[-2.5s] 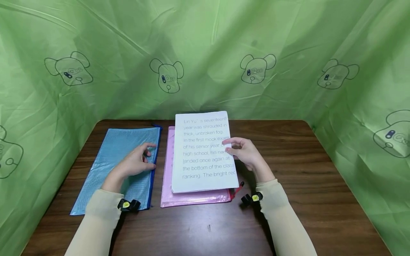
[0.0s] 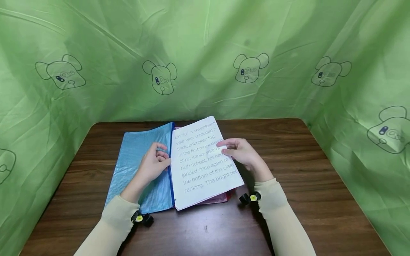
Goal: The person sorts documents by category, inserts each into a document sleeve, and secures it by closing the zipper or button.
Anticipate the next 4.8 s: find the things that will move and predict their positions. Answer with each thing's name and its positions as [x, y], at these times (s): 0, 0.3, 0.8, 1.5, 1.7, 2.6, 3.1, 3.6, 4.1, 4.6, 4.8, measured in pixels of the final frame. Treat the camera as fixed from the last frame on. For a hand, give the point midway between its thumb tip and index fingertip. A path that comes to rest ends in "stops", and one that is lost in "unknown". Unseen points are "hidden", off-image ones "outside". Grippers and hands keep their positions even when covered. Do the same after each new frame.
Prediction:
white sheets with English text: [201, 161] [203, 159] [200, 158] [190, 159] [187, 160] [175, 165] [170, 164] [170, 165] [164, 167] stops
blue zippered document sleeve: [143, 169] [145, 170] [145, 172] [147, 171] [147, 170] [154, 168] [156, 166] [157, 166] [162, 168] stops
left hand: [166, 155] [168, 156] [169, 158] [169, 156] [170, 157] [177, 157] [179, 156] [179, 156] [182, 157] stops
right hand: [219, 150] [219, 147] [218, 146] [210, 149] [207, 150] [193, 155] [188, 155] [195, 153] [189, 160] [187, 163] [187, 164]

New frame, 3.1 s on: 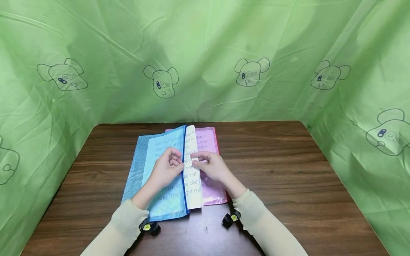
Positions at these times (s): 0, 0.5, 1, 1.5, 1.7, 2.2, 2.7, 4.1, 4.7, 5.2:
white sheets with English text: [172, 170] [171, 170] [166, 173] [165, 174] [164, 176] [160, 179] [160, 179] [160, 179] [160, 182] [162, 179]
blue zippered document sleeve: [158, 172] [158, 172] [164, 174] [165, 175] [163, 176] [159, 179] [159, 179] [159, 179] [159, 182] [161, 179]
left hand: [181, 162] [181, 162] [185, 163] [186, 164] [185, 165] [181, 167] [177, 159] [183, 135] [184, 135] [187, 133]
right hand: [191, 160] [197, 158] [192, 165] [189, 168] [189, 170] [197, 164] [199, 160] [195, 136] [192, 135] [190, 135]

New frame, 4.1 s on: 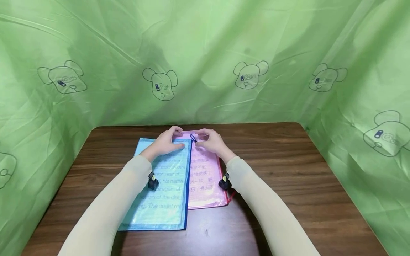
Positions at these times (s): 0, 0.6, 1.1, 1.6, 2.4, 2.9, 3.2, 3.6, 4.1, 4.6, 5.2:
white sheets with English text: [159, 182] [159, 184] [161, 181] [161, 180] [159, 181] [157, 181] [155, 179] [154, 180] [154, 180] [152, 181] [147, 174]
blue zippered document sleeve: [158, 182] [158, 184] [160, 181] [160, 180] [158, 181] [156, 181] [155, 179] [154, 180] [153, 180] [151, 181] [146, 174]
left hand: [182, 137] [183, 137] [186, 135] [188, 134] [187, 135] [185, 134] [183, 133] [180, 132] [177, 130] [168, 125] [154, 117]
right hand: [194, 139] [192, 137] [189, 137] [195, 137] [195, 139] [193, 142] [191, 144] [189, 148] [187, 154] [185, 163] [185, 172]

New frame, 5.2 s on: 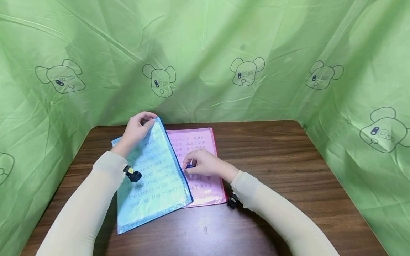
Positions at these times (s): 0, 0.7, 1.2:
left hand: [152, 118] [135, 114] unknown
right hand: [184, 172] [190, 186] unknown

